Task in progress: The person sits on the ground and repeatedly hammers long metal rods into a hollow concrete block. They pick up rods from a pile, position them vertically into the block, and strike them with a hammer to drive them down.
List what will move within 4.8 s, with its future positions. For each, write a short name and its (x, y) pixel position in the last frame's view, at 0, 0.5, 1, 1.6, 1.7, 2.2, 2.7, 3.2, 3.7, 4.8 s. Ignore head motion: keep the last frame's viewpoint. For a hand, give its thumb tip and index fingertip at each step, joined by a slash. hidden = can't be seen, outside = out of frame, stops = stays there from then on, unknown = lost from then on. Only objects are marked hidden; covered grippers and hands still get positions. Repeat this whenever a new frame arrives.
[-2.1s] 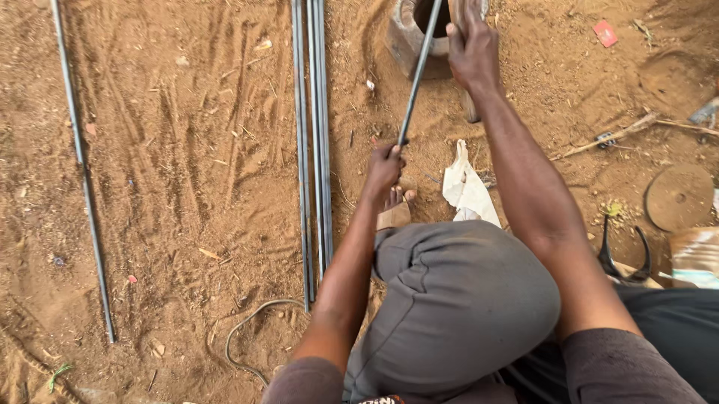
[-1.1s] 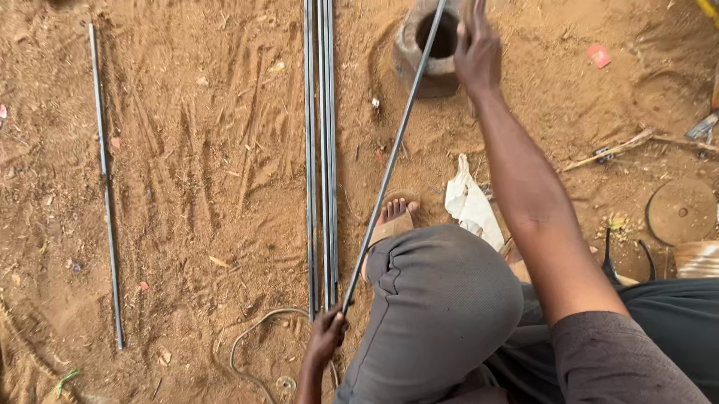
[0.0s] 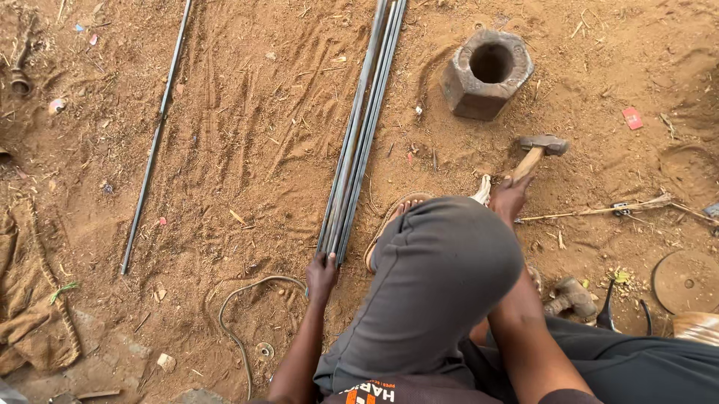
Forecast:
bundle of metal rods: (362, 126) (358, 139) (349, 163) (344, 174) (342, 175) (348, 181) (198, 149) (296, 174) (140, 148) (292, 169)
left hand: (333, 255)/(333, 258) (332, 252)/(309, 246) (348, 251)/(323, 242) (343, 244)/(318, 230) (342, 242)/(320, 229) (351, 248)/(346, 250) (174, 180)/(171, 189) (307, 267)/(304, 267) (86, 191)/(88, 199) (272, 258)/(269, 264)
right hand: (509, 180)/(533, 175) (513, 180)/(532, 175) (511, 185)/(533, 181) (512, 181)/(536, 177) (513, 181)/(537, 177) (513, 182)/(532, 177) (523, 182)/(526, 180) (523, 186)/(528, 178) (526, 186)/(522, 185) (510, 179)/(508, 177)

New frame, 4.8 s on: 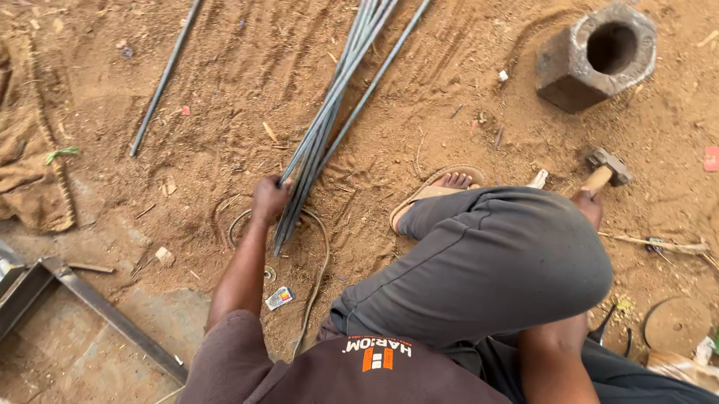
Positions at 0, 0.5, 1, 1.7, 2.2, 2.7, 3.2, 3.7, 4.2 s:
wooden-handled hammer: (598, 181) (594, 180) (591, 183) (563, 164) (429, 126) (409, 128) (404, 130) stops
bundle of metal rods: (339, 95) (339, 84) (339, 84) (337, 79) (334, 70) (338, 59) (337, 54) (341, 52) (333, 69)
left hand: (289, 183)/(284, 188) (277, 170)/(283, 181) (248, 108)/(264, 125) (303, 164)/(301, 164) (300, 159)/(295, 156) (302, 155)/(295, 163) (310, 156)/(305, 157) (309, 167)/(305, 164) (309, 153)/(306, 159)
right hand: (572, 190)/(568, 186) (565, 190)/(567, 187) (550, 187)/(558, 182) (530, 171)/(545, 165) (421, 143)/(434, 122) (417, 150)/(420, 133) (408, 156)/(418, 145) (405, 158)/(415, 149) (406, 158)/(413, 151)

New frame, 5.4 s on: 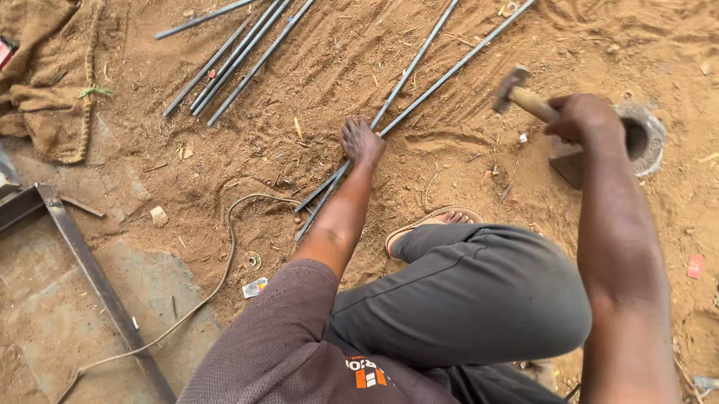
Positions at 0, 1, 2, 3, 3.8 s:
wooden-handled hammer: (539, 108) (567, 116) (557, 120) (586, 119) (595, 213)
bundle of metal rods: (410, 88) (415, 87) (389, 113) outside outside
left hand: (371, 144)/(360, 120) (369, 129)/(370, 124) (381, 139)/(361, 131) (302, 26)/(280, 8) outside
right hand: (548, 135)/(546, 107) (562, 153)/(580, 125) (566, 155)/(582, 128) (595, 149)/(599, 139) (593, 219)/(623, 219)

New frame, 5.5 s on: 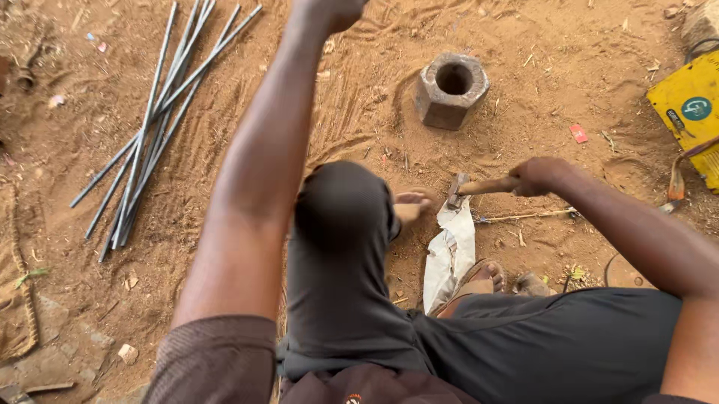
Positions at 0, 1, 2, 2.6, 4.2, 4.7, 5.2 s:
wooden-handled hammer: (491, 185) (493, 182) (389, 72) hidden (381, 141) (395, 172) (391, 178)
long metal rod: (166, 107) (166, 107) (166, 107) hidden (220, 121) (189, 113) (146, 103)
left hand: outside/(357, 5) (294, 235)/(297, 232) (391, 100)/(404, 106) (338, 54)/(328, 53) (237, 146)/(235, 142) unknown
right hand: (513, 194)/(512, 188) (521, 191)/(518, 180) (416, 130)/(415, 118) (407, 109)/(422, 103) (377, 155)/(385, 148) (395, 186)/(400, 184) (389, 191)/(400, 185)

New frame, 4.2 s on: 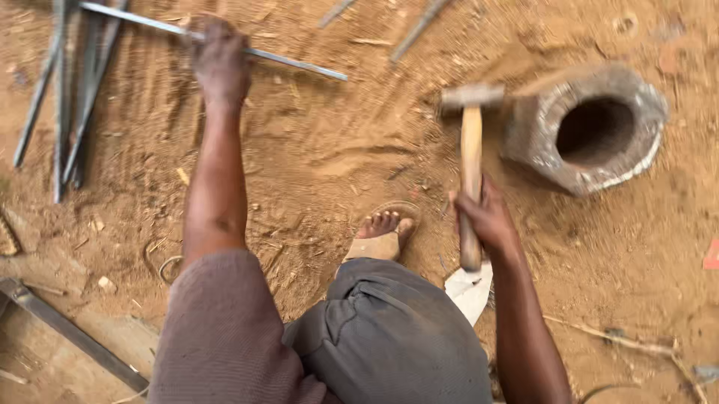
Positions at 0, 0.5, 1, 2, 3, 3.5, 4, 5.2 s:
wooden-handled hammer: (471, 163) (467, 217) (459, 214) (470, 219) (580, 307) (543, 306) (540, 312) (549, 292)
long metal rod: (213, 40) (163, 54) (72, 79) stops
long metal rod: (337, 11) (337, 11) (337, 11) (418, 52) (412, 88) stops
long metal rod: (421, 27) (421, 27) (426, 33) (436, 46) (629, 240) (619, 264) (611, 255) outside
right hand: (452, 196)/(474, 168) (456, 251)/(466, 230) (446, 246)/(467, 221) (454, 247)/(465, 225) (501, 304)/(510, 289) (555, 319)/(567, 304) (507, 304)/(523, 289) (514, 311)/(554, 307)

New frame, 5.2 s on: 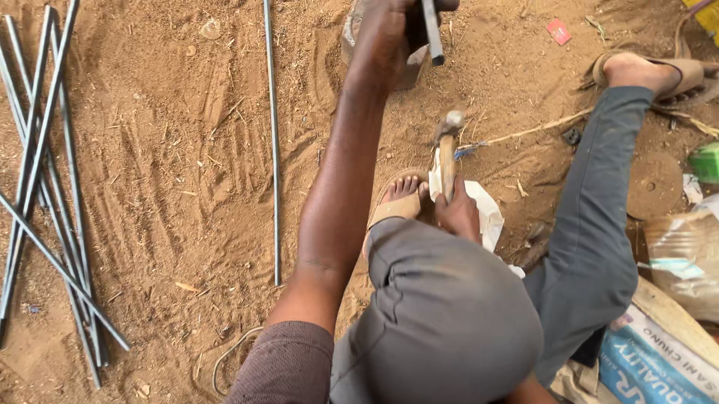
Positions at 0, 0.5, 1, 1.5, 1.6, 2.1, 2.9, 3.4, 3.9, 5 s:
wooden-handled hammer: (447, 166) (444, 168) (445, 167) (441, 173) (436, 168) (448, 43) (432, 47) (438, 49) (439, 64) (431, 52)
long metal rod: (430, 25) (449, 12) (402, 59) (393, 38) (392, 45) (378, 104) (378, 130) (369, 152) (369, 165) (361, 159)
left hand: outside outside (401, 88)/(411, 93) (384, 111)/(389, 119) (383, 115)/(387, 121) (363, 191)/(370, 204) (355, 236)/(361, 243) (342, 269)/(345, 282) (339, 298)/(341, 307) (321, 326)/(325, 343)
right hand: (440, 196)/(464, 173) (434, 199)/(459, 175) (437, 199)/(459, 176) (431, 201)/(438, 188) (429, 197)/(432, 187) (433, 59)/(449, 23) (433, 46)/(442, 29) (425, 49)/(437, 32) (434, 49)/(435, 36) (419, 28)/(419, 42)

